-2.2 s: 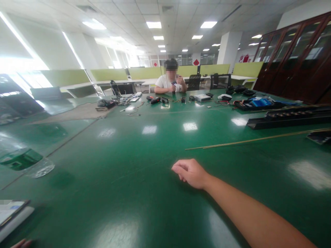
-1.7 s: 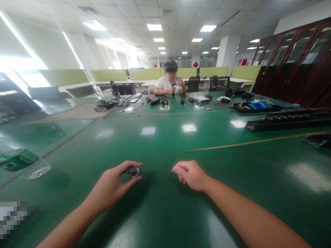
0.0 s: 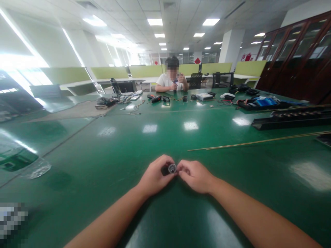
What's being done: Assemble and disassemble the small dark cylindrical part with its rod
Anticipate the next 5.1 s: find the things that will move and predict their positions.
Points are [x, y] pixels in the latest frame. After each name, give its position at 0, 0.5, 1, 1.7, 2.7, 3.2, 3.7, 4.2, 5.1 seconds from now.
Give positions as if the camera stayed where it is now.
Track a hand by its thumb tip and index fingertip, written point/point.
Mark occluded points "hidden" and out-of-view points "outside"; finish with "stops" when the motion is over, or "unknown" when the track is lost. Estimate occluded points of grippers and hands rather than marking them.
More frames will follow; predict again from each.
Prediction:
dark cylindrical part with metal collar and rod: [172, 169] [173, 163] [173, 165] [174, 165] [174, 164] [174, 165] [173, 163] [172, 163] [164, 156]
left hand: [174, 171]/[174, 167] [174, 168]/[178, 158] [173, 169]/[174, 162] [175, 170]/[177, 162] [175, 170]/[177, 163] [175, 169]/[176, 162] [174, 168]/[175, 160] [173, 168]/[175, 160] [167, 159]/[166, 150]
right hand: [181, 174]/[178, 175] [186, 166]/[181, 159] [183, 169]/[180, 156] [182, 168]/[179, 166] [182, 168]/[180, 166] [182, 169]/[182, 167] [182, 164]/[183, 166] [184, 163]/[184, 164] [192, 149]/[193, 162]

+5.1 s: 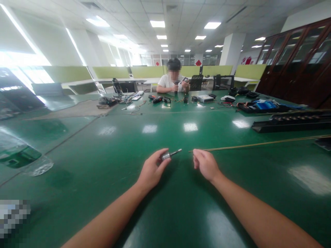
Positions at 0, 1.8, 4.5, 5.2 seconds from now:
dark cylindrical part with metal collar and rod: [166, 156] hidden hidden [180, 163]
left hand: [169, 159]/[168, 151] [145, 177]/[153, 164] unknown
right hand: [194, 150]/[194, 162] [175, 177]/[173, 171] [177, 179]/[176, 177] [187, 171]/[187, 168]

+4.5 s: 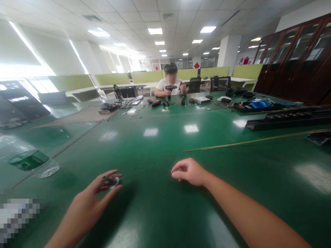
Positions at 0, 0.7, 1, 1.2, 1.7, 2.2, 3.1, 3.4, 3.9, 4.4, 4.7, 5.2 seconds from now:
dark cylindrical part with metal collar and rod: hidden [176, 162] [175, 162] [175, 162] [175, 158] [167, 160] [171, 161] stops
right hand: [171, 176]/[172, 175] [183, 169]/[182, 166] [184, 169]/[182, 167] [184, 169]/[182, 167] [183, 169]/[180, 165] [181, 167]/[177, 157] [179, 167]/[176, 162] [178, 165]/[175, 163] [178, 165]/[176, 163] stops

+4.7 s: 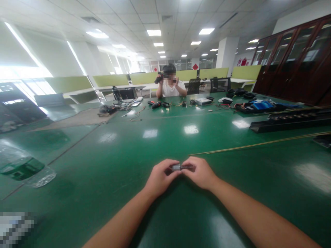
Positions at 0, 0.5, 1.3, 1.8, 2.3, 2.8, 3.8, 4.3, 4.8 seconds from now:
dark cylindrical part with metal collar and rod: [176, 167] [175, 167] [173, 165] [172, 164] [171, 164] [170, 163] [137, 163] [112, 190] [59, 247]
small dark coil spring: [187, 167] [187, 166] [187, 165] [188, 165] [188, 164] [189, 164] [186, 170] [184, 173] [184, 175]
left hand: [179, 172]/[179, 165] [178, 170]/[178, 164] [177, 169]/[177, 162] [176, 168]/[176, 161] [174, 168]/[174, 161] [174, 167]/[173, 160] [145, 165]/[141, 158] unknown
right hand: [183, 170]/[182, 168] [184, 169]/[183, 168] [185, 168]/[184, 166] [185, 168]/[185, 167] [185, 167]/[185, 167] [186, 166]/[186, 166] [182, 174]/[182, 173] [181, 178]/[181, 176] [180, 180]/[180, 179]

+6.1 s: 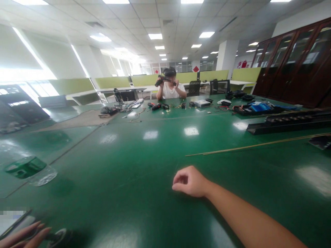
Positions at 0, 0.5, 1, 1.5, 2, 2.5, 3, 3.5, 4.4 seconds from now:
dark cylindrical part with metal collar and rod: [59, 238] [115, 204] [147, 185] [167, 173] [168, 173] [170, 173] stops
right hand: [172, 189]/[174, 187] [172, 190]/[174, 187] [175, 184]/[176, 182] [183, 174]/[179, 165] [183, 177]/[179, 170] [181, 177]/[177, 172] [181, 178]/[177, 174] stops

